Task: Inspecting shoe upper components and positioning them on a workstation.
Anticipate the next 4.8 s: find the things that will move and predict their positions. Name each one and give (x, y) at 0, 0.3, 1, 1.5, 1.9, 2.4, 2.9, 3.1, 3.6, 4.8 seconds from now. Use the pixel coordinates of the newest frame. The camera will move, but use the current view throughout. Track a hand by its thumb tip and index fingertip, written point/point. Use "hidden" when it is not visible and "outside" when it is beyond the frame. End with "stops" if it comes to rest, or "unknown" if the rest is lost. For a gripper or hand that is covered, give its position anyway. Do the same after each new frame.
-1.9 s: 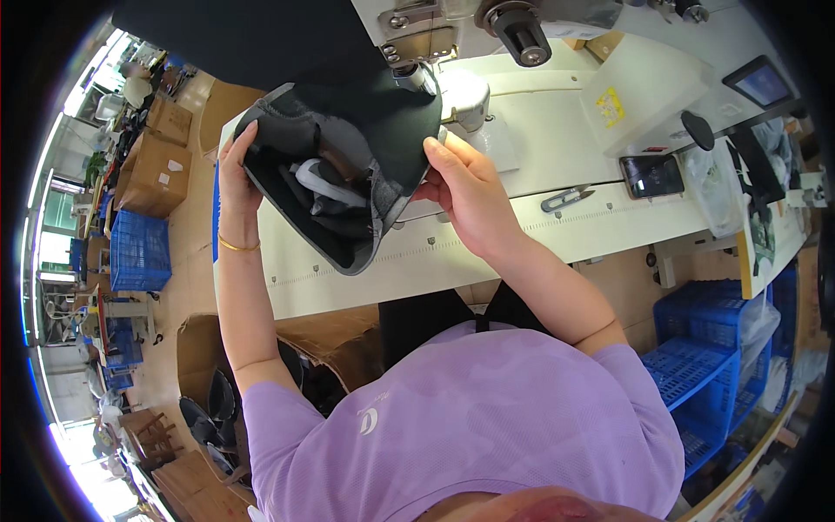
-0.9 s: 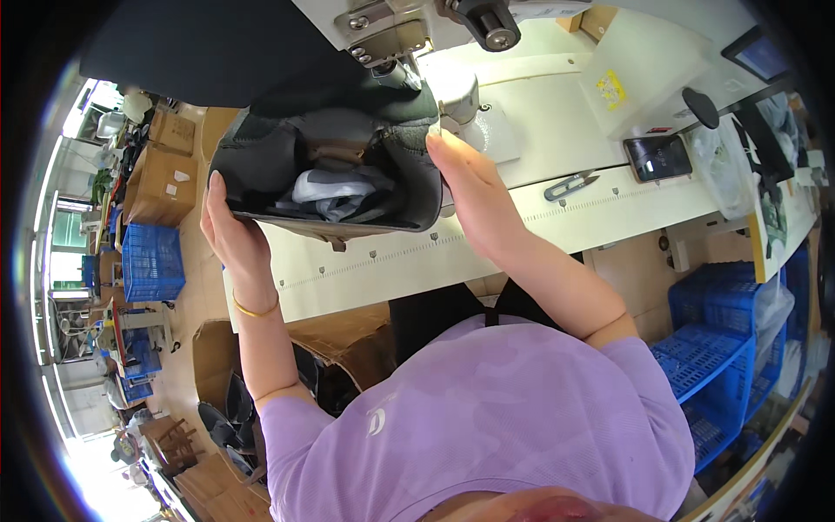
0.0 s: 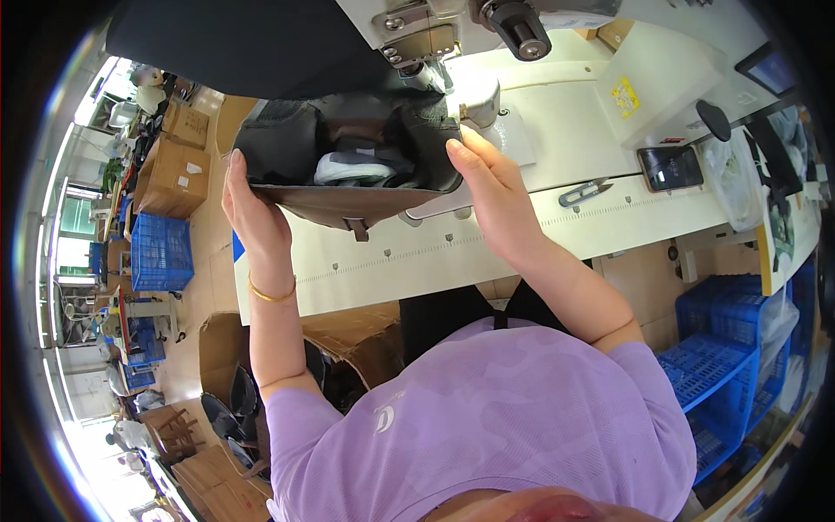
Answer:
brown shoe upper with dark lining: hidden hidden (264, 385) (277, 394) (183, 340) (364, 188) (359, 160) (354, 158) (358, 154) (356, 131)
left hand: (232, 156)/(252, 138) (251, 144)/(259, 130) (194, 260)/(186, 260) (304, 390)/(296, 386) (211, 363)/(199, 333) (337, 258)/(365, 240) (367, 208)/(363, 173) (359, 202)/(359, 178) (347, 195)/(342, 155) (365, 151)/(363, 122)
right hand: (455, 144)/(461, 170) (457, 153)/(435, 134) (444, 237)/(428, 241) (411, 271)/(404, 278) (349, 278)/(339, 276) (416, 222)/(410, 206) (442, 159)/(436, 166) (436, 160)/(428, 167) (438, 165)/(428, 177) (447, 123)/(423, 143)

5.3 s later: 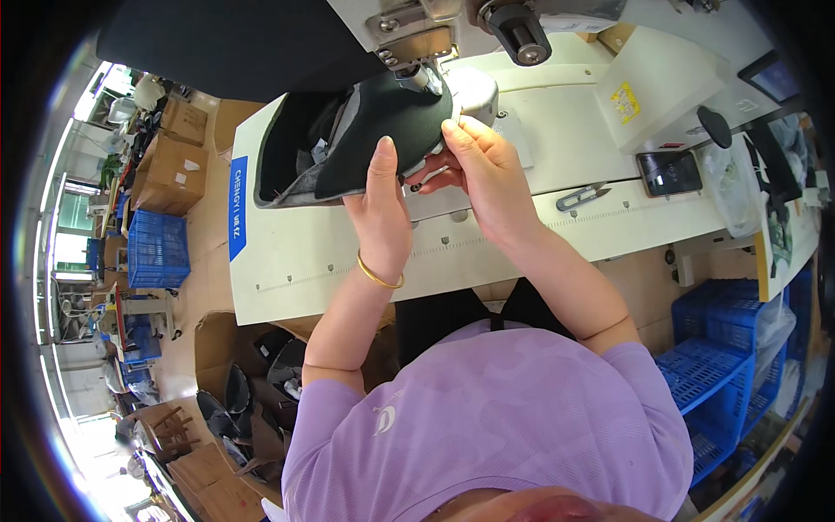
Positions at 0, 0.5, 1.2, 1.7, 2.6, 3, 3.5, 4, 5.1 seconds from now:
brown shoe upper with dark lining: (352, 141) (355, 156) (358, 160) (355, 172) (355, 162) (362, 155) (342, 200) (260, 278) hidden
brown shoe upper with dark lining: (290, 369) (290, 369) hidden hidden hidden hidden hidden hidden (275, 390)
left hand: (378, 143)/(385, 128) (429, 139)/(436, 127) (285, 102)/(299, 96) (256, 136)/(270, 123) (248, 148)/(264, 134) (258, 164)/(244, 146) (276, 186)/(282, 205) (215, 286)/(240, 240) (318, 372)/(295, 377)
right hand: (448, 123)/(433, 145) (451, 127)/(436, 138) (422, 164)/(404, 165) (438, 166)/(416, 163) (455, 139)/(444, 157) (453, 150)/(438, 146) (430, 161)/(411, 133) (341, 189)/(335, 192) (413, 259)/(404, 265)

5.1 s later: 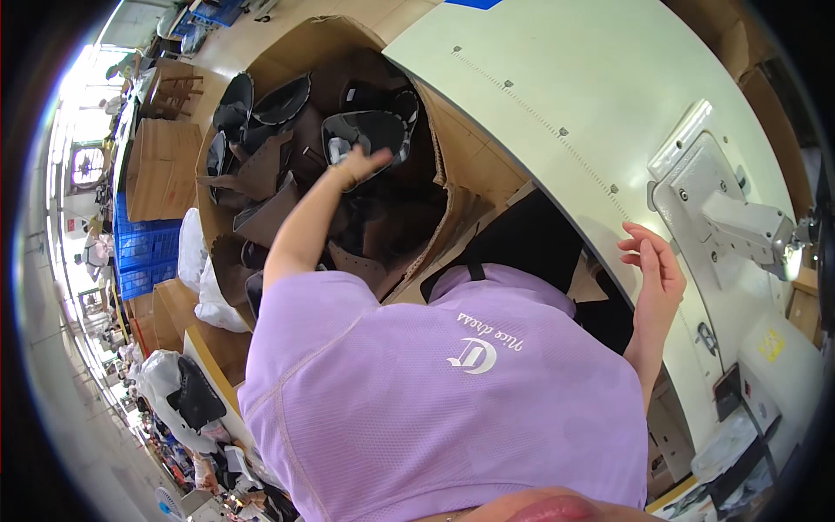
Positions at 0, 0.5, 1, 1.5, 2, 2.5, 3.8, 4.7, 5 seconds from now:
brown shoe upper with dark lining: (364, 142) (351, 27) (685, 172) (734, 179) (754, 185) (750, 187) (767, 183) (754, 179) (741, 182)
left hand: (388, 160)/(361, 139) (323, 86)/(330, 62) (585, 112)/(600, 104) (684, 178)/(704, 162) (728, 156)/(738, 147) (716, 148)/(725, 146) (745, 171)/(750, 178) (760, 235)/(764, 210) (762, 262)/(761, 255)
right hand: (649, 241)/(634, 231) (616, 212)/(604, 191) (723, 233)/(715, 217) (751, 272)/(742, 257) (758, 271)/(748, 252) (766, 274)/(753, 250) (780, 262)/(762, 242) (776, 264)/(763, 242) (774, 267)/(763, 251)

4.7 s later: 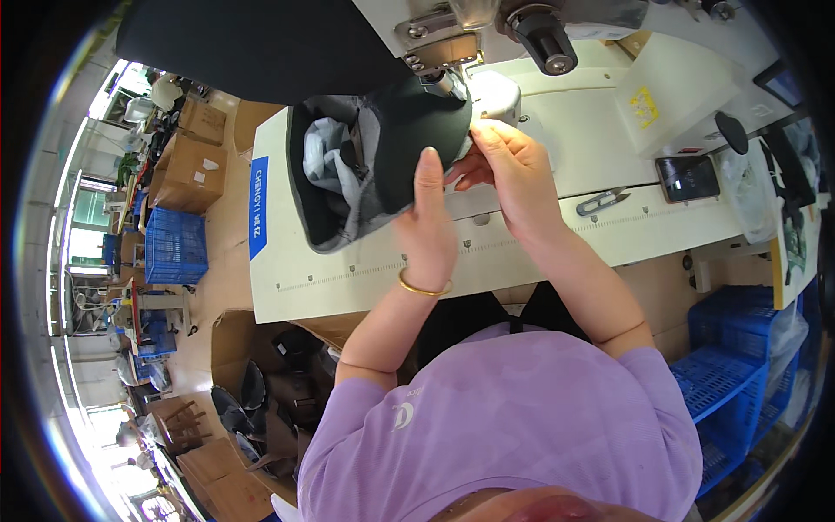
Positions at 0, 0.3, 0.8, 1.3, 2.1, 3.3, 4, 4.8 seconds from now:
brown shoe upper with dark lining: (374, 157) (377, 172) (374, 172) (383, 173) (378, 164) (364, 171) hidden hidden
brown shoe upper with striped gray lining: hidden (329, 363) (329, 363) (329, 363) (329, 363) (329, 363) (329, 347) (345, 240)
left hand: (430, 157)/(421, 136) (461, 157)/(475, 142) (258, 144)/(266, 127) (278, 152)/(299, 136) (271, 165)/(285, 147) (263, 145)/(272, 137) (354, 353)/(339, 358) (296, 316)/(296, 305)
right hand: (480, 126)/(454, 141) (488, 125)/(468, 140) (445, 180)/(430, 170) (465, 156)/(448, 160) (483, 134)/(476, 162) (466, 183)/(449, 191) (424, 259)/(414, 267) (369, 226)/(352, 172)

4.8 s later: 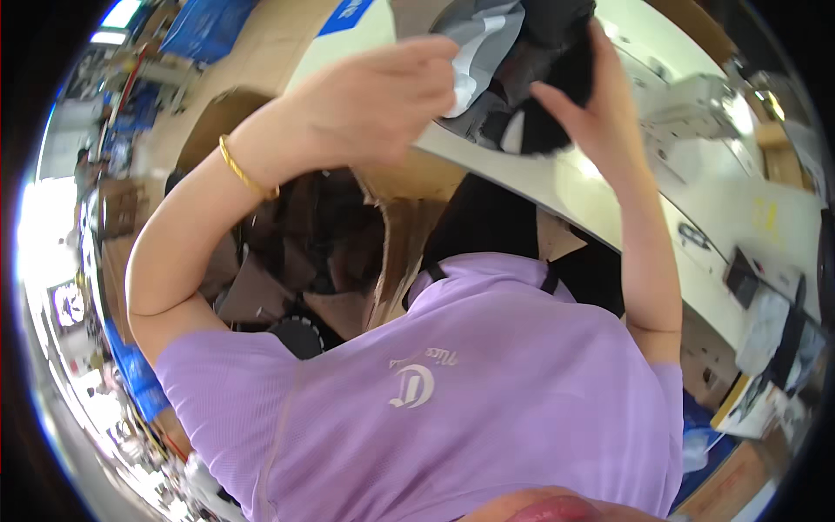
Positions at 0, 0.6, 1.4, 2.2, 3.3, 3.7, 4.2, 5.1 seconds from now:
brown shoe upper with striped gray lining: (515, 72) (514, 71) (581, 73) (647, 58) (642, 57) (658, 49) (669, 46) (642, 41)
left hand: (397, 105)/(412, 91) (530, 146)/(518, 124) (569, 120)/(583, 109) (628, 50)/(635, 34) (611, 51)/(624, 40) (618, 46)/(627, 27) (641, 49)/(650, 34) (674, 89)/(668, 72)
right hand: (556, 82)/(599, 31) (598, 97)/(600, 99) (683, 166)/(661, 162) (719, 134)/(698, 132) (707, 148)/(677, 135) (718, 131)/(687, 130) (724, 125)/(690, 106) (721, 124)/(697, 111)

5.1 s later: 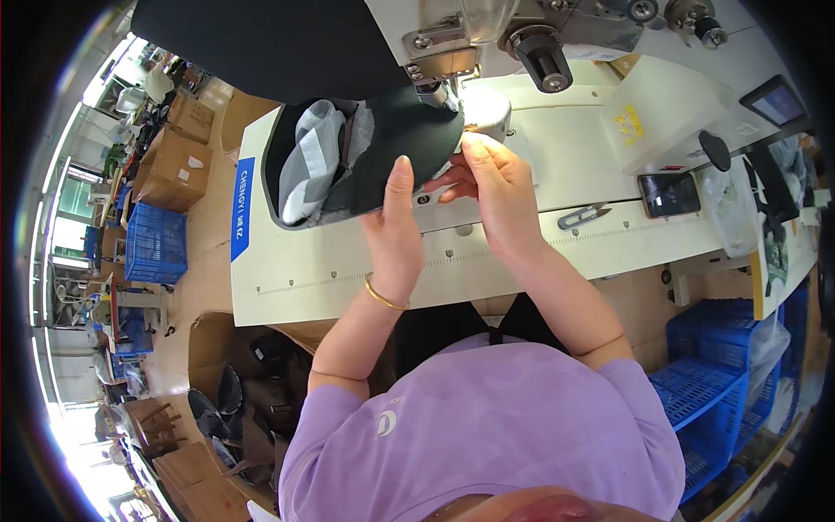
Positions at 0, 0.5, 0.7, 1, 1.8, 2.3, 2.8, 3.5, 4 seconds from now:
brown shoe upper with striped gray lining: (361, 157) (363, 180) (370, 176) (370, 177) (369, 186) (367, 179) (367, 180) (330, 158) hidden
left hand: (406, 166)/(403, 149) (454, 187)/(467, 174) (424, 274)/(421, 262) (284, 127)/(301, 114) (272, 171)/(280, 152) (267, 176)/(276, 157) (267, 172)/(275, 153) (247, 109)/(252, 105) (232, 320)/(216, 329)
right hand: (469, 137)/(445, 152) (471, 140)/(447, 153) (463, 153)/(445, 168) (441, 173)/(426, 179) (462, 161)/(456, 186) (471, 147)/(469, 178) (468, 146)/(463, 172) (453, 190)/(430, 170) (429, 237)/(415, 243)

